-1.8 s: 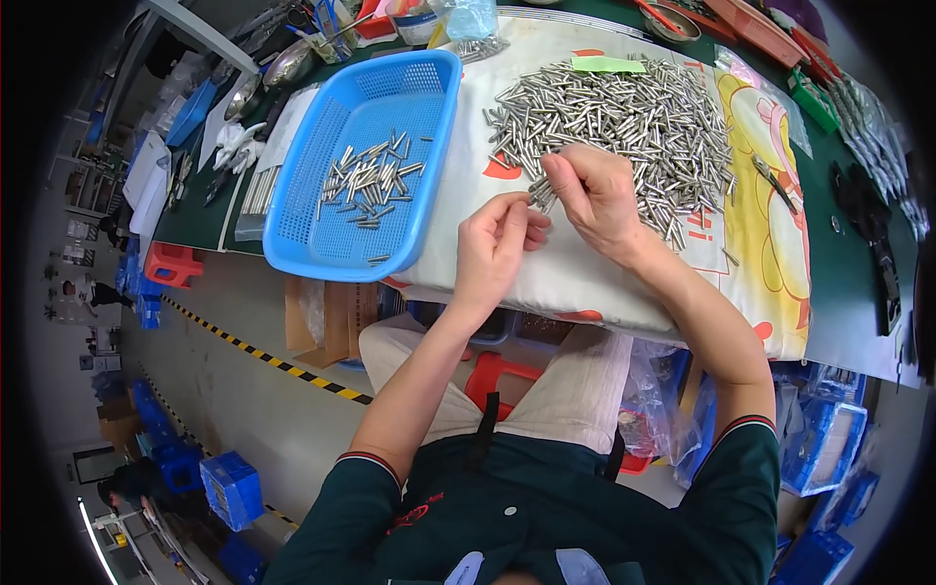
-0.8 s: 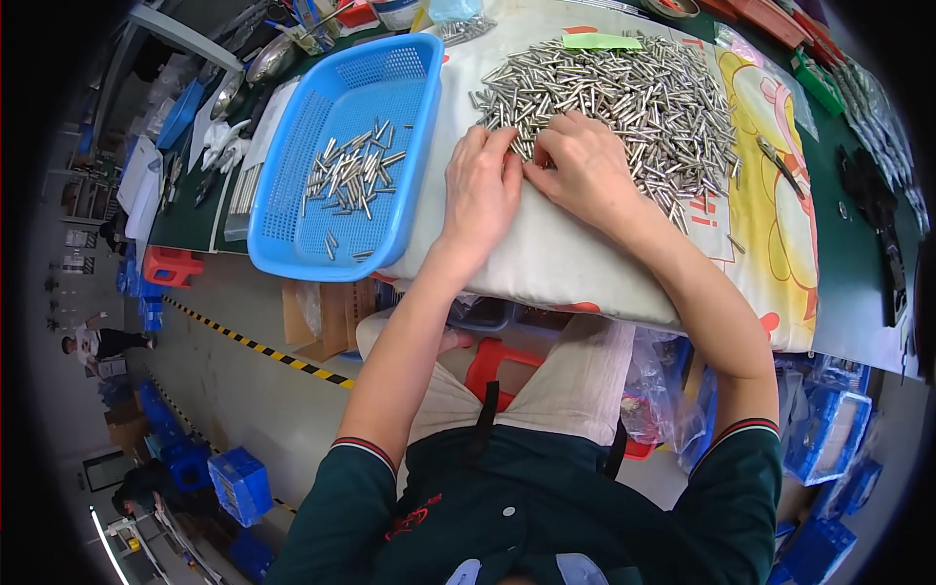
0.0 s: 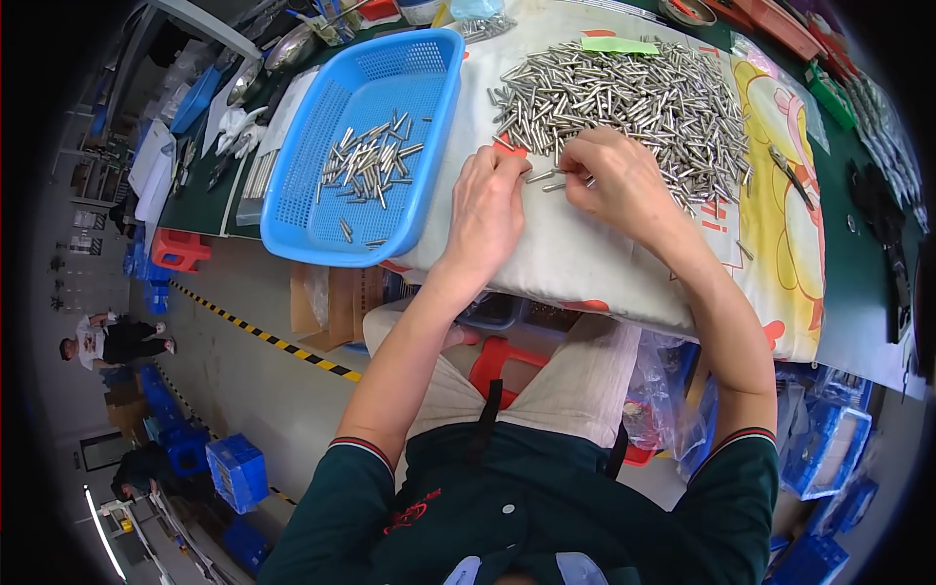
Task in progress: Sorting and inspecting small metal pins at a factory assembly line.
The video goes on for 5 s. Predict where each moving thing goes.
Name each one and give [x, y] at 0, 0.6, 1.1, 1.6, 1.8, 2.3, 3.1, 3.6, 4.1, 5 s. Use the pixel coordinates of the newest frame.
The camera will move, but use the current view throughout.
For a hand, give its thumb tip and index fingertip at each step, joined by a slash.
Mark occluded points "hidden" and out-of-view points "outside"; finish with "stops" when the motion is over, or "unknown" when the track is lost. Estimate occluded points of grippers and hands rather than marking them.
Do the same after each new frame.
small bunch of metal pins: [546, 178] [547, 170] [571, 179] [549, 151] [549, 154] [547, 148] [554, 157] [554, 161] [568, 169] [570, 179]
left hand: [510, 181]/[519, 167] [528, 183]/[529, 174] [545, 193]/[548, 184] [537, 156]/[541, 151] [538, 161]/[539, 154] [539, 161]/[540, 145] [556, 175]/[549, 146] [558, 177]/[549, 142] [553, 180]/[550, 141] [560, 186]/[570, 162]
right hand: [577, 175]/[574, 168] [562, 160]/[567, 154] [586, 212]/[588, 207] [557, 162]/[559, 150] [554, 161]/[554, 151] [552, 160]/[558, 160] [558, 162]/[554, 157] [560, 166]/[557, 160] [562, 149]/[567, 166] [560, 165]/[560, 173]

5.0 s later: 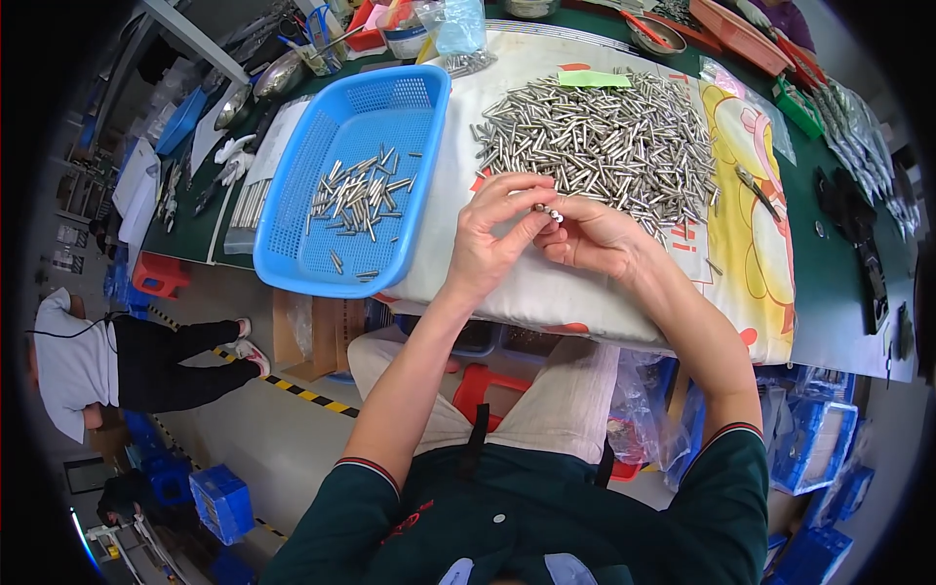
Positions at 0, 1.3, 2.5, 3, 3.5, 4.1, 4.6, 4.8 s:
small bunch of metal pins: [548, 212] [547, 203] [546, 193] [546, 194] [545, 196] [546, 193] [352, 206] hidden
left hand: [540, 219]/[549, 197] [539, 210]/[548, 190] [545, 221]/[541, 218] [545, 219]/[540, 220] [541, 219]/[537, 220] [534, 215]/[538, 215] [517, 190]/[516, 192] [502, 189]/[498, 180]
right hand: [539, 199]/[539, 206] [539, 195]/[539, 203] [547, 169]/[542, 187] [545, 172]/[540, 186] [543, 175]/[541, 187] [544, 171]/[540, 186] [342, 204]/[362, 199] [351, 189]/[367, 181]

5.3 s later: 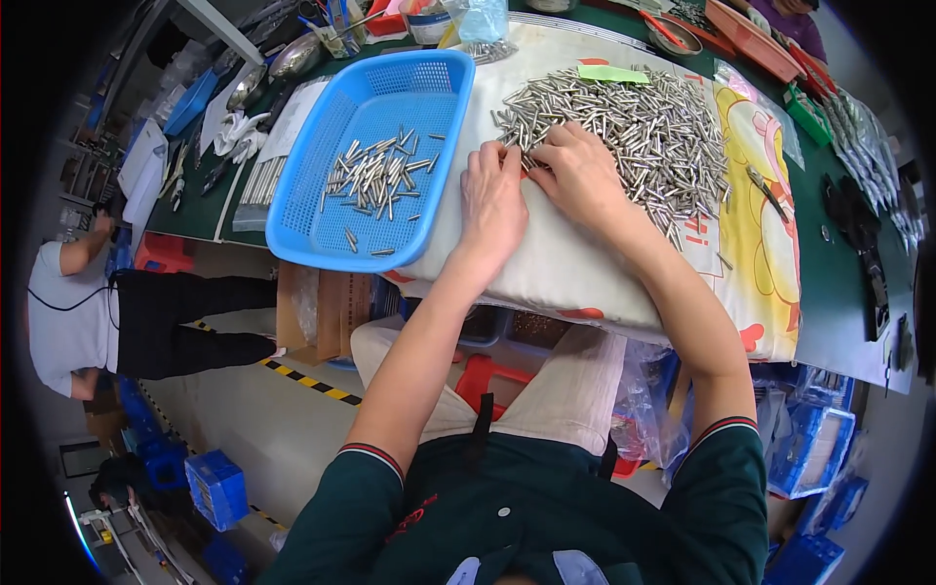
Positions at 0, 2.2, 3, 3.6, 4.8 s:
small knife with wrapped handle: [766, 192] [761, 188] [706, 193] [600, 210] [593, 208]
left hand: [508, 181]/[512, 156] [499, 182]/[504, 177] [514, 191]/[517, 182] [532, 240]/[531, 235] [531, 238]/[528, 235]
right hand: [534, 172]/[537, 161] [747, 177]/[751, 167] [610, 105]/[616, 158] [633, 137]/[611, 194] [623, 137]/[607, 191]

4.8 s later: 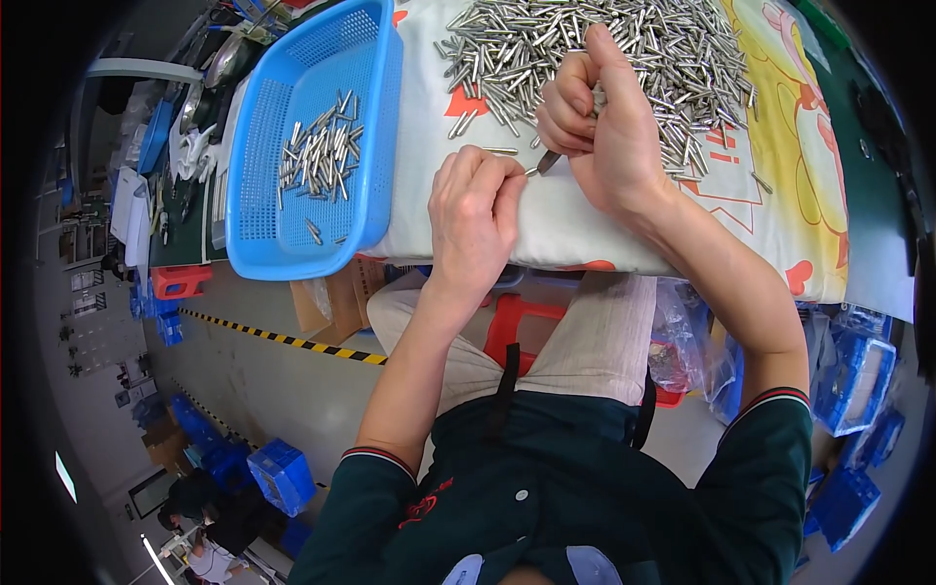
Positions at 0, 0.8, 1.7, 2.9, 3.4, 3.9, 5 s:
small knife with wrapped handle: [570, 135] [547, 138] hidden [786, 90] stops
single metal pin: [528, 173] [531, 174] [516, 182] [469, 119] hidden hidden hidden
left hand: [512, 180]/[507, 178] [516, 186]/[513, 182] [514, 188]/[509, 187] [452, 127]/[451, 119] [458, 123]/[453, 120] [456, 124]/[459, 118] [546, 64]/[553, 47]
right hand: [598, 31]/[592, 107] [560, 53]/[569, 131] outside/[754, 21] [511, 155]/[515, 153] [518, 119]/[526, 113] [524, 100]/[522, 90] [564, 63]/[571, 50]

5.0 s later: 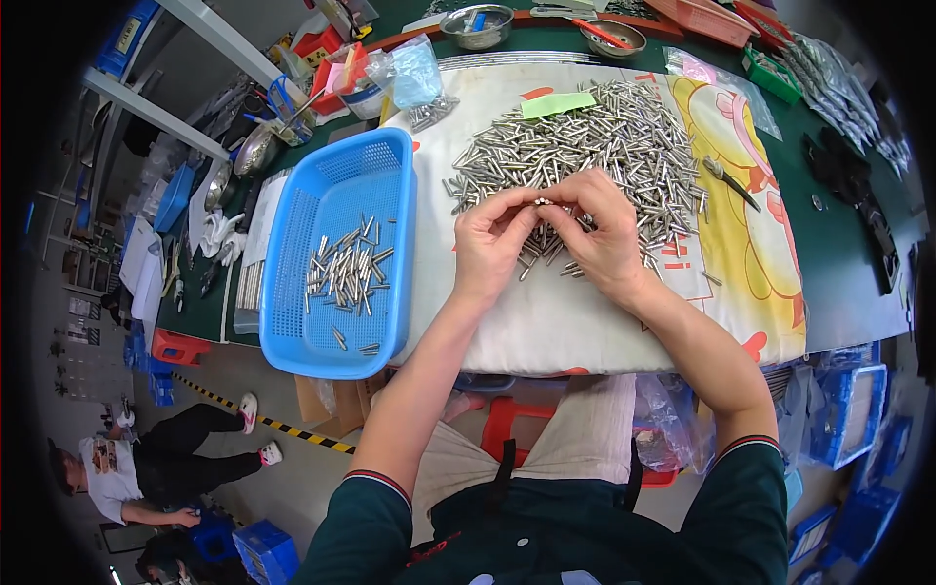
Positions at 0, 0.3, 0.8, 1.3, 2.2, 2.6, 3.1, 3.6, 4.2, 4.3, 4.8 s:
small bunch of metal pins: [541, 202] [541, 201] [540, 196] [540, 197] [534, 200] [538, 201] [533, 202] [532, 201] [538, 206] [544, 214] [552, 222]
left hand: [530, 208]/[535, 193] [529, 209]/[534, 195] [532, 210]/[541, 199] [533, 213]/[541, 201] [528, 207]/[544, 203] [535, 220]/[545, 206] [532, 217]/[534, 200] [532, 216]/[530, 199] [546, 233]/[536, 198] [545, 236]/[537, 200] [545, 244]/[541, 204]
right hand: [543, 210]/[548, 200] [541, 209]/[547, 199] [541, 207]/[547, 196] [543, 204]/[551, 195] [542, 204]/[541, 194] [540, 208]/[541, 197] [543, 206]/[539, 188] [546, 204]/[539, 186] [540, 210]/[543, 215] [542, 207]/[546, 217] [548, 189]/[549, 214]

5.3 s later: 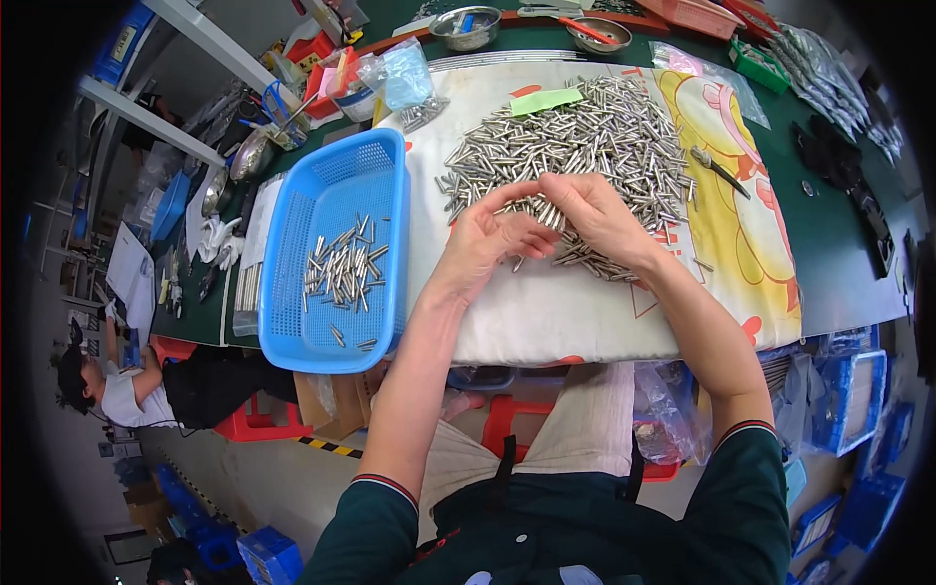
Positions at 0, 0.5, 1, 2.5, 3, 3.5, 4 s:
small bunch of metal pins: [550, 214] [582, 176] [576, 176] [540, 214] [547, 223] [515, 239] [483, 282]
left hand: [528, 217]/[535, 193] [512, 205]/[522, 191] [512, 207]/[523, 196] [521, 221]/[530, 212] [549, 238]/[564, 218] [516, 247]/[522, 230] [479, 292]/[478, 279]
right hand: [537, 178]/[521, 206] [566, 148]/[588, 197] [562, 151]/[578, 197] [538, 180]/[536, 223] [521, 222]/[550, 236] [542, 173]/[554, 220] [698, 151]/[708, 148]

